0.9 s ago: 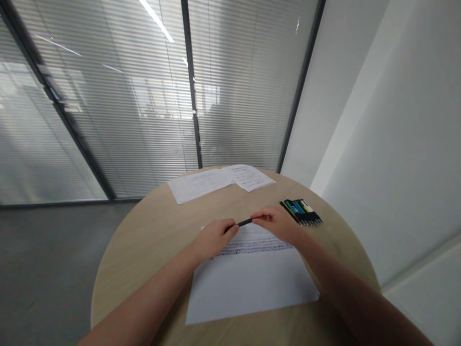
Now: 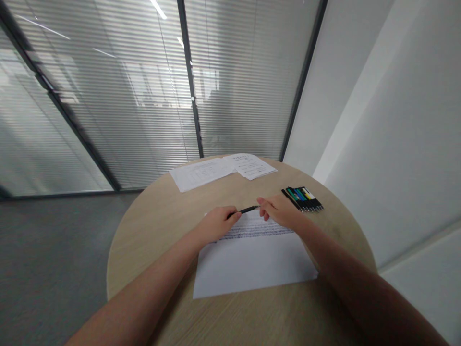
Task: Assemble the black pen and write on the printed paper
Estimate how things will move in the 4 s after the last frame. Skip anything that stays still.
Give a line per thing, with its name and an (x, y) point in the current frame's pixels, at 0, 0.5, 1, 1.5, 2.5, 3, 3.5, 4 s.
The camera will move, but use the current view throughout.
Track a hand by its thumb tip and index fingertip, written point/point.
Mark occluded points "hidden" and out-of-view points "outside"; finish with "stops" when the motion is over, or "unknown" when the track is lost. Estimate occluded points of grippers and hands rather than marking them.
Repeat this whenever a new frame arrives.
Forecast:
black pen: (243, 210) (243, 212) (243, 211) (244, 212) (244, 209) (235, 201) (234, 207) (253, 211)
left hand: (241, 213)/(236, 223) (241, 214)/(235, 224) (240, 214)/(236, 223) (241, 215)/(236, 224) (238, 213)/(242, 211) (229, 196)/(224, 184) (230, 197)/(223, 184) (220, 191)/(224, 179)
right hand: (258, 201)/(262, 216) (256, 205)/(261, 217) (258, 202)/(262, 216) (257, 203)/(264, 217) (256, 203)/(264, 218) (248, 211)/(255, 226) (240, 225)/(244, 235) (242, 227)/(244, 229)

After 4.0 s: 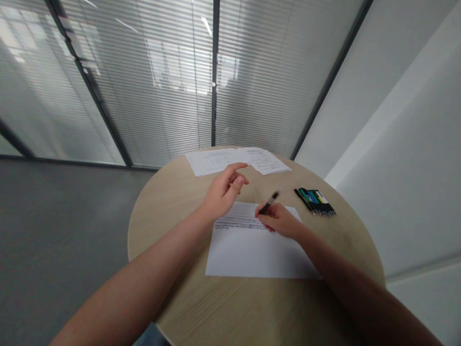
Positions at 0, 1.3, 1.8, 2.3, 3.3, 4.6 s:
black pen: (268, 204) (250, 223) (261, 221) (261, 224) (261, 222) (260, 231)
left hand: (243, 178)/(247, 167) (235, 212)/(235, 210) stops
right hand: (256, 217)/(256, 219) (257, 187)/(238, 221) (244, 229)/(245, 235) (244, 230)/(245, 236) (244, 230)/(246, 236) (246, 226)/(240, 226)

